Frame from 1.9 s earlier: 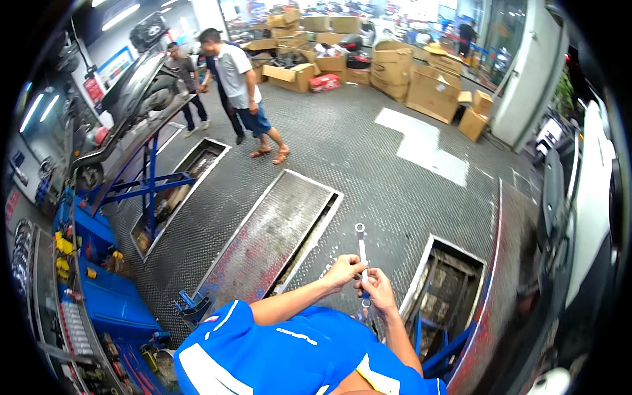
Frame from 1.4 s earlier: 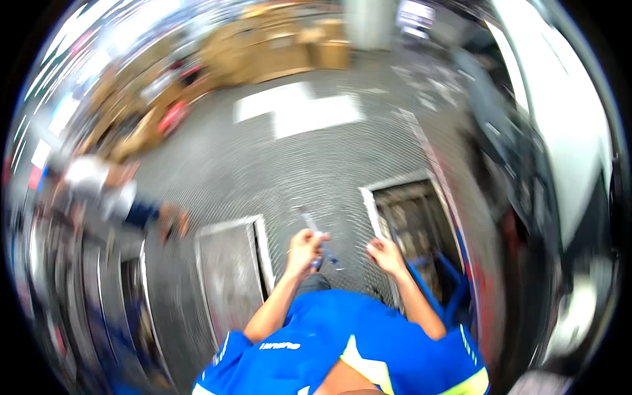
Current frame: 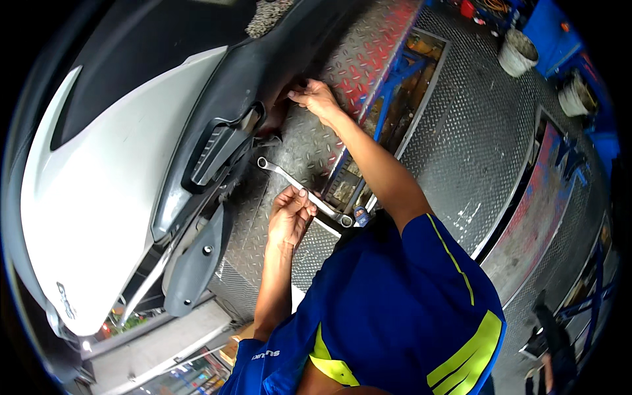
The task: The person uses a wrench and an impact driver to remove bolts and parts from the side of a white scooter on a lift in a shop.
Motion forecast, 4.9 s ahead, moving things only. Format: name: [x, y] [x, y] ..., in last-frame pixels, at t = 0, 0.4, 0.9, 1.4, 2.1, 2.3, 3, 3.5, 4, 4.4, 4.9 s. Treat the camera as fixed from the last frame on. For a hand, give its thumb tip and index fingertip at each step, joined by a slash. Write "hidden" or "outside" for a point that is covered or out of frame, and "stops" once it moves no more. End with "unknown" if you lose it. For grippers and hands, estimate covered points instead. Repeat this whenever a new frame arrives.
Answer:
silver double-ended ring wrench: [303, 191] [304, 173] [309, 158] [289, 141] [282, 123] [281, 125] [272, 130] [280, 135] [277, 128] [275, 131] hidden
left hand: [304, 192]/[307, 193] [302, 171]/[308, 175] [295, 147]/[302, 150] [276, 154]/[282, 162] [270, 155]/[277, 157] [270, 156]/[279, 158] [261, 127]/[274, 120] [273, 121]/[272, 115] [271, 130]/[272, 128] [315, 261]/[315, 247] [332, 51]/[305, 32]
right hand: [287, 95]/[289, 87] [309, 140]/[310, 148] [314, 162]/[310, 169] [285, 138]/[287, 148] [278, 126]/[287, 133] [275, 127]/[286, 133] [273, 128]/[284, 132] [343, 64]/[336, 72] [273, 126]/[274, 129] [272, 130]/[279, 139] [249, 157]/[250, 160]

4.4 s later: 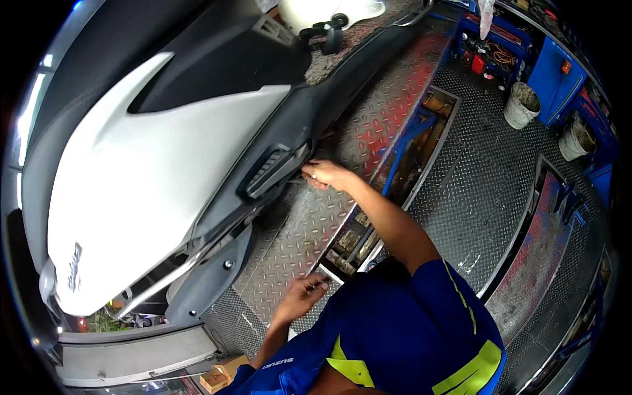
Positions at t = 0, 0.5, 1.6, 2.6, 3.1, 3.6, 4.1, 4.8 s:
silver double-ended ring wrench: [304, 170] hidden [298, 165] [276, 186] [292, 164] [285, 182] [270, 184] [274, 184]
left hand: [329, 290]/[329, 277] [376, 107]/[358, 88] [363, 76]/[378, 63] [359, 74]/[373, 63] [354, 76]/[370, 63] [358, 75]/[372, 63] [355, 68]/[376, 59] [348, 69]/[366, 59]
right hand: [302, 168]/[306, 177] [275, 189]/[275, 194] [296, 170]/[303, 171] [280, 193]/[277, 193] [295, 173]/[292, 171] [284, 192]/[292, 197] [273, 199]/[273, 182] [279, 197]/[276, 190]

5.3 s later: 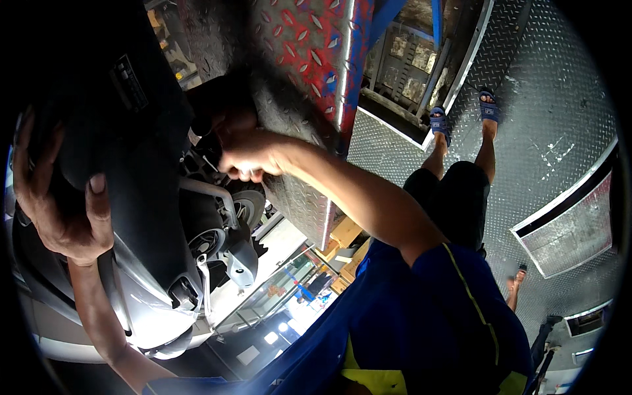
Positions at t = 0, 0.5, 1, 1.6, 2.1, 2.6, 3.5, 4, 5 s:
silver double-ended ring wrench: [215, 166] [235, 181] [231, 184] [218, 165] [227, 170] [233, 185] [232, 182] [233, 180] [225, 168]
right hand: [226, 174]/[232, 169] [241, 195]/[239, 192] [248, 199]/[241, 193] [231, 176]/[235, 174] [238, 180]/[241, 179] [247, 205]/[235, 181] [242, 195]/[247, 198] [249, 200]/[236, 173] [237, 181]/[239, 180]

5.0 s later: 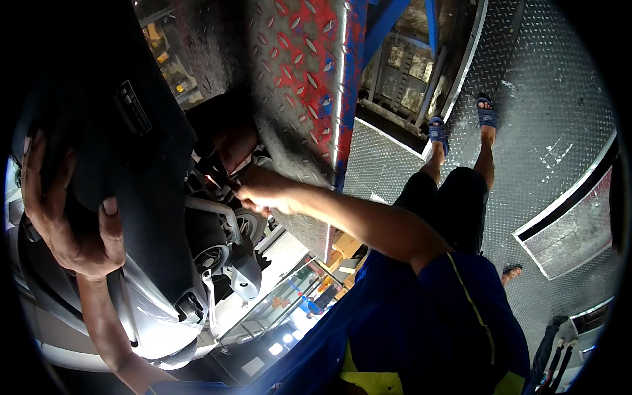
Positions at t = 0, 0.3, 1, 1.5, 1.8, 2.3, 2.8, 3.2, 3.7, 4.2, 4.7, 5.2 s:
silver double-ended ring wrench: [227, 186] [228, 191] [228, 193] [221, 186] [237, 193] [218, 180] [237, 198] [219, 183] [237, 197] [227, 192] [218, 178] [231, 190]
left hand: [94, 194]/[63, 147] [91, 194]/[65, 149] [93, 198]/[66, 151] [92, 196]/[63, 147] [87, 192]/[63, 146] [91, 191]/[64, 146] [92, 193]/[65, 148] [94, 193]/[65, 144] [94, 191]/[64, 143] [94, 194]/[66, 150] [89, 184]/[62, 135] [89, 177]/[58, 126]
right hand: [239, 198]/[242, 197] [245, 213]/[243, 212] [243, 214]/[241, 214] [235, 191]/[241, 190] [250, 207]/[242, 197] [227, 187]/[234, 182] [242, 211]/[236, 204] [227, 191]/[233, 186] [246, 210]/[239, 199] [241, 208]/[239, 206] [227, 184]/[230, 185] [237, 201]/[228, 187]

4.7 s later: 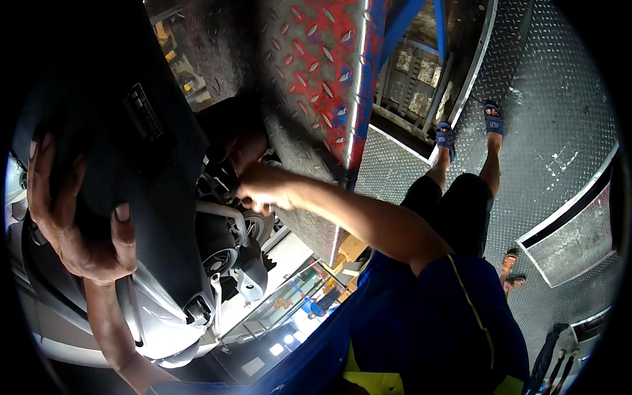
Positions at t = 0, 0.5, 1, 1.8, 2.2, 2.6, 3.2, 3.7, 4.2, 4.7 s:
silver double-ended ring wrench: [230, 192] [243, 202] [247, 205] [248, 208] [247, 208] [246, 200] [252, 212] [238, 198] [249, 203] [255, 194]
left hand: [105, 200]/[75, 152] [105, 194]/[72, 143] [111, 209]/[81, 162] [110, 211]/[79, 162] [111, 211]/[79, 163] [112, 209]/[80, 162] [108, 212]/[77, 168] [112, 213]/[82, 168] [110, 215]/[80, 170] [108, 202]/[83, 158]
right hand: [240, 197]/[243, 198] [250, 213]/[240, 199] [254, 221]/[261, 225] [255, 222]/[260, 224] [262, 226]/[252, 210] [253, 211]/[258, 212] [268, 231]/[257, 212] [255, 206]/[258, 204] [256, 217]/[249, 210] [271, 212]/[259, 184]

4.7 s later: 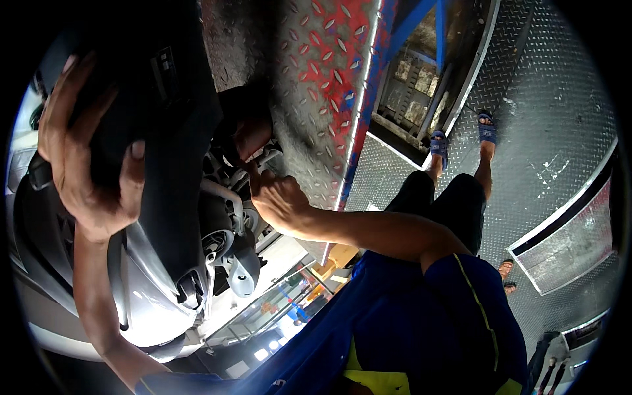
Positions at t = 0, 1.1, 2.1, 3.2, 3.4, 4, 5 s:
silver double-ended ring wrench: [253, 173] [311, 125] hidden hidden hidden hidden hidden
left hand: [118, 137]/[109, 81] [141, 136]/[115, 96] unknown
right hand: [267, 192]/[258, 163] [335, 121]/[334, 114] unknown

